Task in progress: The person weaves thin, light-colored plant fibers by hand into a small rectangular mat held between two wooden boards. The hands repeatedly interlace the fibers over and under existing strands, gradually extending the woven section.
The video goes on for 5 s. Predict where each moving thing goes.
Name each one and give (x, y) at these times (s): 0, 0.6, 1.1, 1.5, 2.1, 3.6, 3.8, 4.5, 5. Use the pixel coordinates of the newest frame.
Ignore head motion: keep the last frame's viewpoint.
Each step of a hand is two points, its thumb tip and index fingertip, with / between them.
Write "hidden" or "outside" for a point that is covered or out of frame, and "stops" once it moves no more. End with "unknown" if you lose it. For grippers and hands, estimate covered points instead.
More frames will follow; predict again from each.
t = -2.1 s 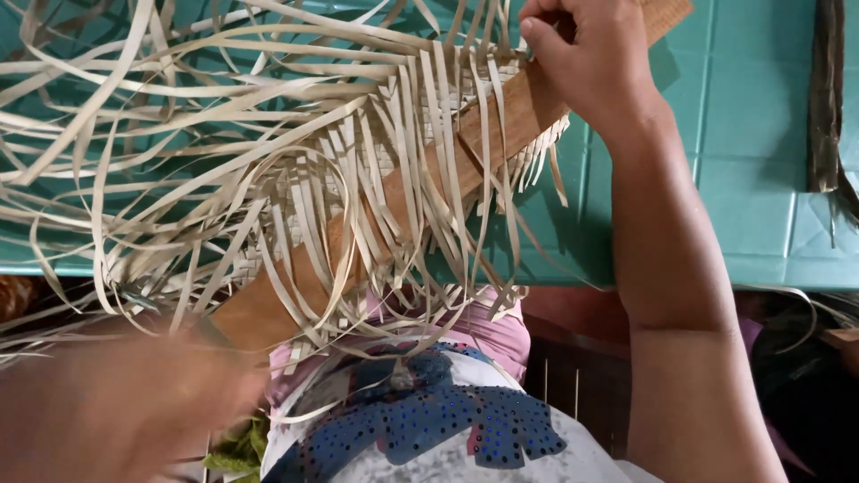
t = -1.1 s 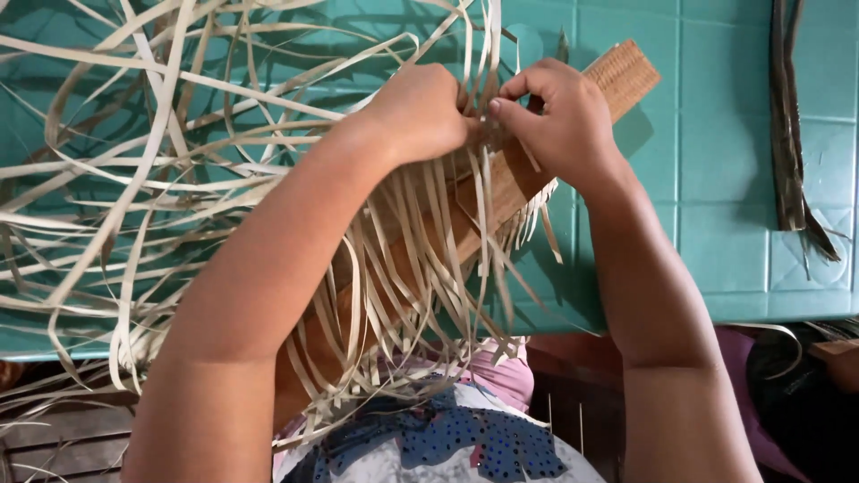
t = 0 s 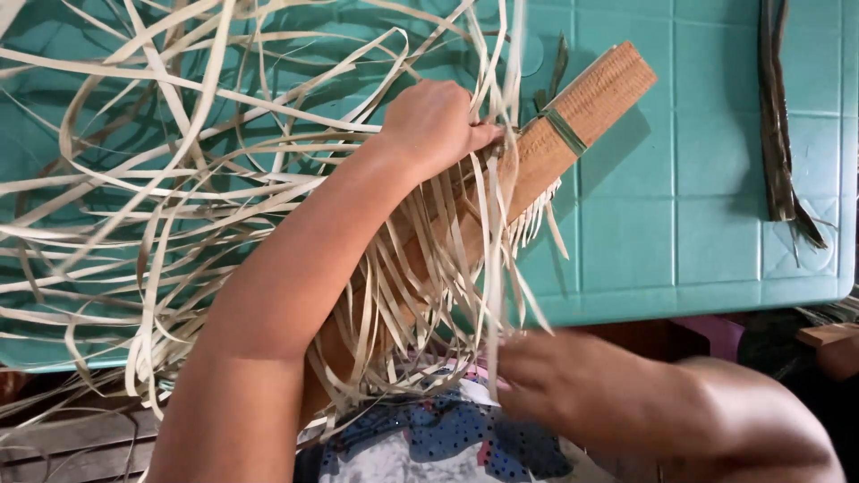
woven plant-fiber mat clamped between wooden boards: (423, 225) (411, 232) (408, 224) (412, 234) (425, 258) (416, 286) (384, 323) (427, 265) (434, 282)
left hand: (503, 134)/(450, 144) (490, 134)/(464, 140) (425, 113)/(451, 138) (428, 135)/(471, 130) (466, 123)/(469, 147) (529, 146)/(514, 174) (496, 167)/(492, 167) (493, 14)/(559, 16) (515, 224)/(485, 228)
right hand: (518, 403)/(494, 393) (534, 122)/(531, 132) (502, 138)/(498, 122) (503, 192)/(500, 123) (524, 175)/(522, 168) (547, 185)/(549, 214) (321, 358)/(250, 331) (549, 176)/(540, 173) (518, 189)/(535, 177)

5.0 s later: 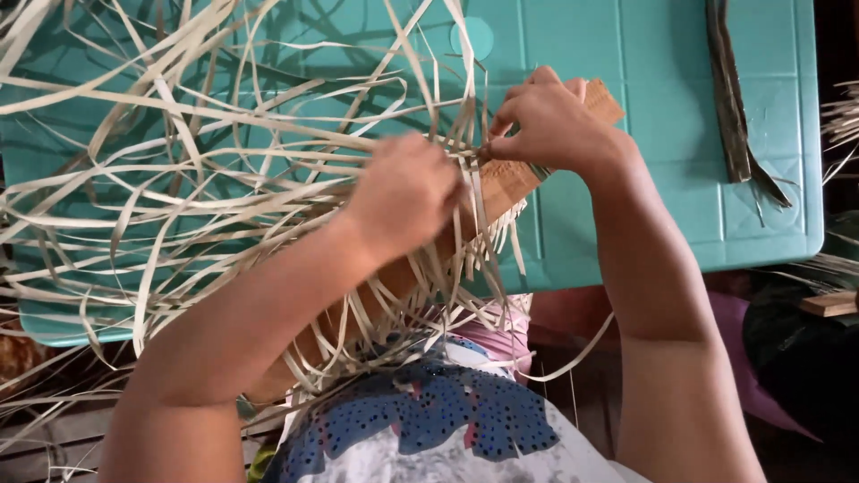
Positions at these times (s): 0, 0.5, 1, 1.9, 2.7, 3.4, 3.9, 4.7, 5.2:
woven plant-fiber mat clamped between wooden boards: (403, 248) (390, 240) (394, 236) (389, 237) (389, 239) (391, 239) (386, 235) (399, 236) (409, 243)
left hand: (467, 188)/(443, 195) (456, 149)/(405, 172) (436, 156)/(426, 169) (434, 155)/(421, 163) (439, 158)/(418, 166) (441, 161)/(416, 170) (438, 162)/(398, 151) (454, 158)/(449, 164) (444, 157)/(453, 180)
right hand: (475, 159)/(494, 148) (503, 139)/(516, 149) (494, 134)/(497, 151) (487, 148)/(493, 148) (488, 155)/(483, 143) (488, 144)/(488, 146) (491, 138)/(506, 147) (496, 139)/(500, 132) (501, 146)/(495, 136)

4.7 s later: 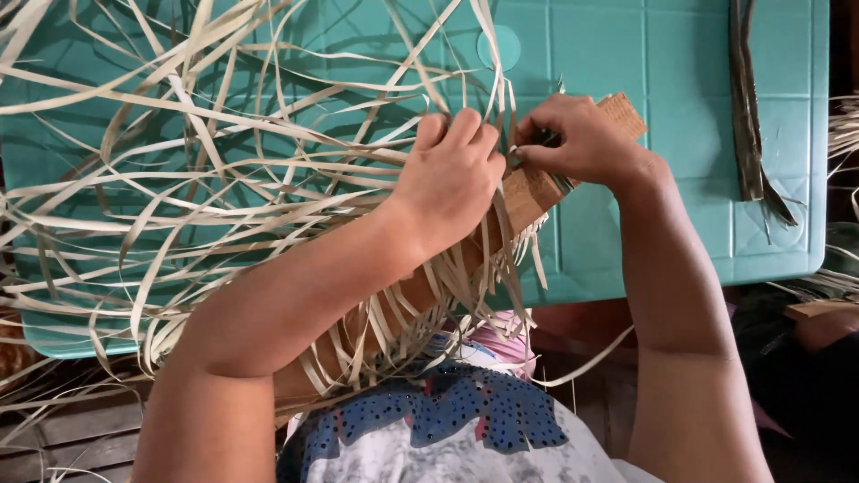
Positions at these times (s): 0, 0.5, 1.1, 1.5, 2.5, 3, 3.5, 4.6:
woven plant-fiber mat clamped between wooden boards: (419, 248) (428, 255) (439, 249) (440, 248) (435, 246) (438, 249) (434, 247) (413, 238)
left hand: (479, 172)/(474, 178) (467, 169)/(474, 192) (506, 148)/(507, 141) (505, 154)/(497, 152) (493, 155)/(491, 164) (510, 148)/(495, 142) (509, 140)/(500, 148) (423, 136)/(438, 154)
right hand: (520, 153)/(524, 146) (526, 160)/(520, 150) (539, 149)/(537, 137) (544, 137)/(536, 126) unknown

